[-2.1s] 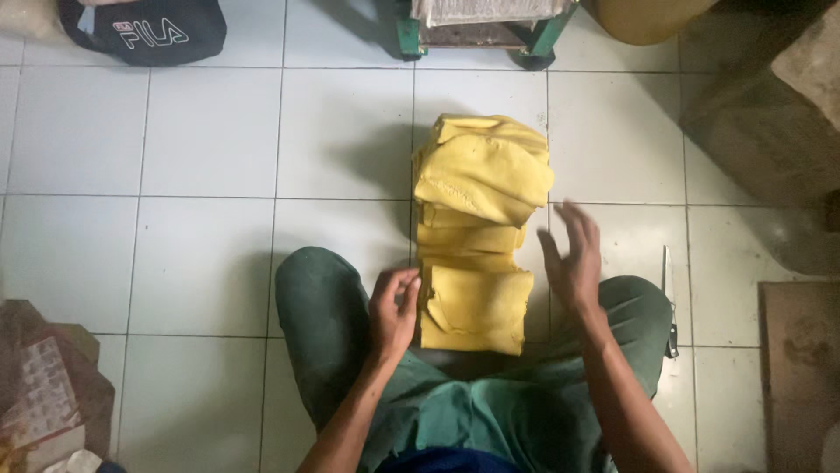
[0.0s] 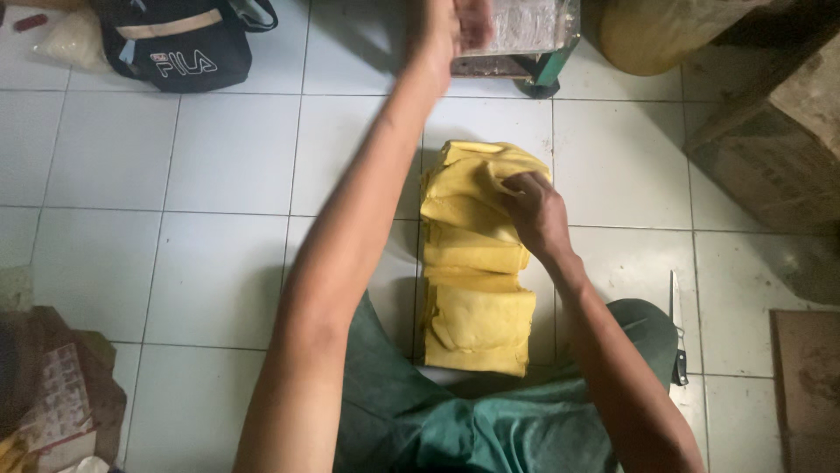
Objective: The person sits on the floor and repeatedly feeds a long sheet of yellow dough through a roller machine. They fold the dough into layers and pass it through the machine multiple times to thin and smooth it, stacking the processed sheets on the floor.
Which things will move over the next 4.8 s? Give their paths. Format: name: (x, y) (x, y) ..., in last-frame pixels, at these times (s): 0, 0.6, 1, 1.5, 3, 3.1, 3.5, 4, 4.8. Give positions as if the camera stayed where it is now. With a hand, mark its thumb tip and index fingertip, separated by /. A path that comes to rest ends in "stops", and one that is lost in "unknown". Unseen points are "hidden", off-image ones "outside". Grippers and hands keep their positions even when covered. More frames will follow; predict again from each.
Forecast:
long yellow dough sheet: (478, 252) (479, 252) (480, 252) (478, 251) (498, 190) (501, 173) (504, 124) stops
left hand: (495, 18)/(498, 33) (460, 343)/(470, 329) (464, 315)/(467, 303) (457, 364)/(472, 333) outside outside unknown
right hand: (503, 196)/(511, 185) (517, 357)/(507, 338) (520, 317)/(516, 307) (512, 358)/(511, 340) outside outside outside outside (520, 260)/(517, 244)

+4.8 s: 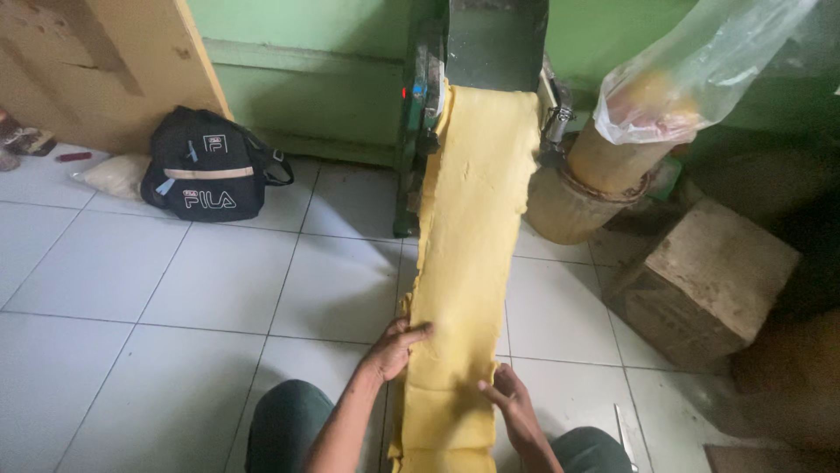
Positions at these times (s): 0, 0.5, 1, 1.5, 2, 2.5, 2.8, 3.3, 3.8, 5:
long yellow dough sheet: (470, 269) (465, 278) (461, 274) (463, 278) (464, 272) (468, 268) (474, 275) (494, 266) (483, 269) (483, 268)
left hand: (433, 330)/(440, 323) (430, 337)/(432, 331) (426, 405)/(431, 394) (431, 402)/(433, 400) (431, 397)/(438, 392) (438, 386)/(441, 380) (454, 403)/(457, 392) (479, 442)/(477, 428) (475, 415)/(485, 410) (450, 424)/(447, 420)
right hand: (483, 386)/(479, 372) (462, 401)/(452, 391) (462, 400)/(453, 395) (467, 403)/(462, 397) (470, 399)/(464, 394) (476, 389)/(470, 381) (492, 398)/(480, 390) (516, 371)/(502, 365) (540, 413)/(501, 416) (480, 404)/(474, 400)

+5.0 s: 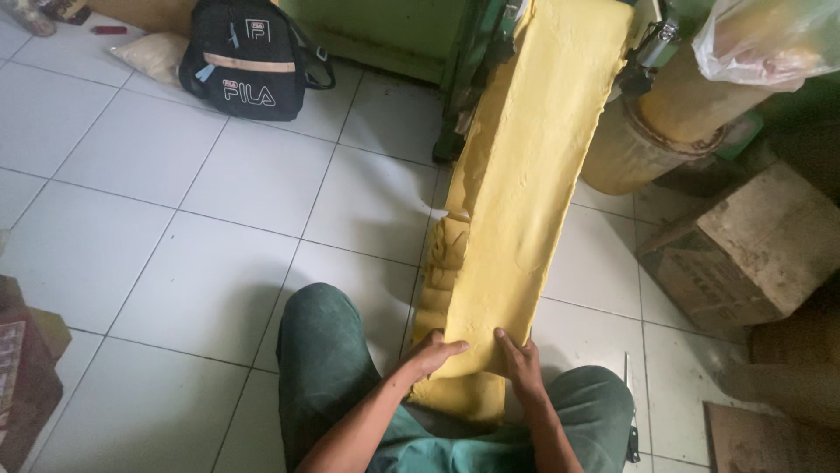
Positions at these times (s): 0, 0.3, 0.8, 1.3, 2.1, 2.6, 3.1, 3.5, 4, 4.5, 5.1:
long yellow dough sheet: (525, 204) (526, 201) (530, 198) (546, 203) (527, 214) (525, 210) (524, 213) (527, 206) (528, 198) (529, 187) (530, 188)
left hand: (468, 345)/(463, 343) (468, 341)/(459, 344) (475, 342)/(473, 336) (499, 385)/(515, 367) (475, 323)/(477, 315) (474, 318)/(480, 311) (473, 360)/(460, 340) (471, 346)/(462, 335) (470, 341)/(453, 327) (471, 337)/(461, 325) (466, 341)/(459, 341)
right hand: (500, 332)/(494, 328) (502, 328)/(495, 323) (510, 313)/(500, 313) (534, 313)/(506, 306) (523, 357)/(494, 355) (486, 370)/(478, 363) (493, 356)/(488, 346) (498, 334)/(493, 323) (500, 304)/(493, 299) (504, 281)/(495, 277) (499, 337)/(494, 336)

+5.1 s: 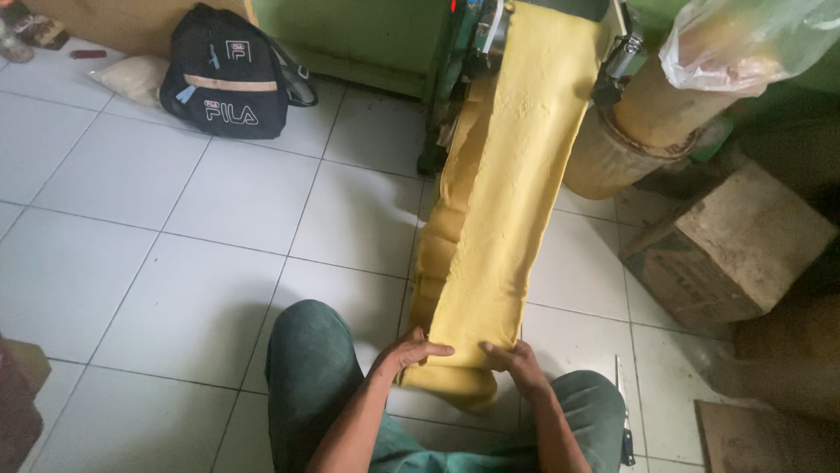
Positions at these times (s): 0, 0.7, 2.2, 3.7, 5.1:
left hand: (455, 351)/(449, 352) (447, 340)/(445, 339) (459, 357)/(469, 338) (459, 351)/(454, 349) (456, 341)/(447, 325)
right hand: (488, 346)/(484, 346) (475, 331)/(469, 329) (513, 278)/(501, 274) (478, 372)/(473, 368) (480, 348)/(479, 345)

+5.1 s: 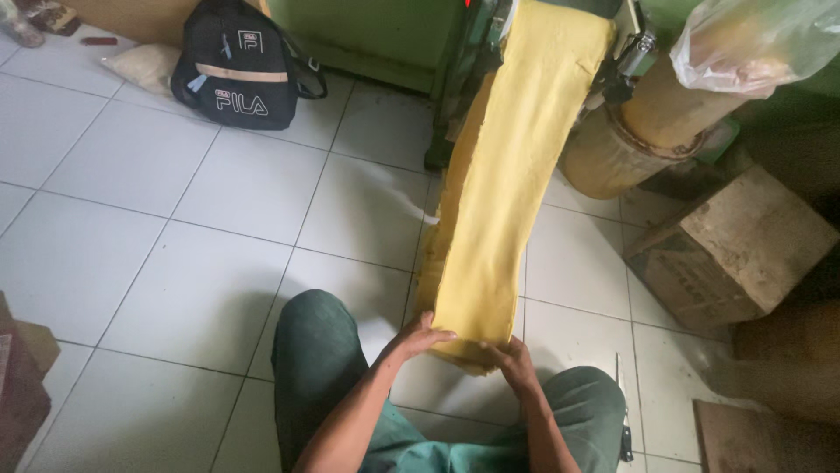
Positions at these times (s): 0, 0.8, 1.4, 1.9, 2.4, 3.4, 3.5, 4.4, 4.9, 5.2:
long yellow dough sheet: (509, 184) (512, 190) (517, 193) (519, 192) (523, 184) (522, 185) (525, 187) (532, 221) (522, 178) (521, 184)
left hand: (459, 336)/(450, 320) (458, 344)/(448, 336) (463, 342)/(458, 341) (469, 332)/(460, 327) (467, 324)/(453, 326) (467, 338)/(453, 325) (469, 348)/(450, 318) (469, 408)/(486, 387) (462, 333)/(466, 325) (459, 330)/(459, 326)
right hand: (482, 343)/(481, 341) (479, 354)/(476, 360) (482, 353)/(479, 357) (485, 351)/(481, 355) (488, 339)/(483, 342) (486, 345)/(479, 340) (496, 351)/(486, 345) (519, 407)/(512, 378) (490, 331)/(484, 328) (484, 329)/(478, 327)

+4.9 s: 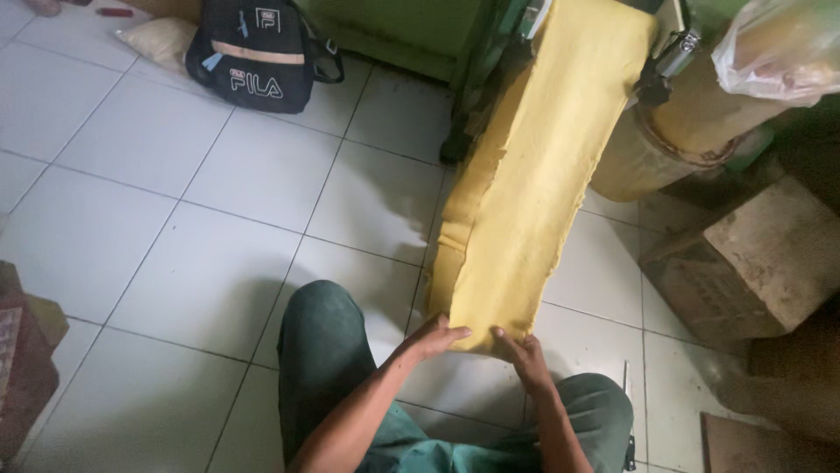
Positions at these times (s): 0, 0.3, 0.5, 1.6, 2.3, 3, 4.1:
long yellow dough sheet: (541, 177) (539, 183) (538, 184) (542, 168) (539, 160) (524, 168) (526, 183)
left hand: (469, 332)/(472, 324) (466, 329)/(466, 324) (466, 329)/(463, 328) (477, 291)/(476, 283) (486, 258)/(485, 251) (457, 317)/(459, 294) (457, 341)/(451, 341)
right hand: (498, 332)/(491, 328) (491, 330)/(485, 326) (490, 328)/(485, 324) (498, 292)/(492, 288) (503, 260)/(498, 258) (476, 313)/(473, 306) (492, 335)/(488, 330)

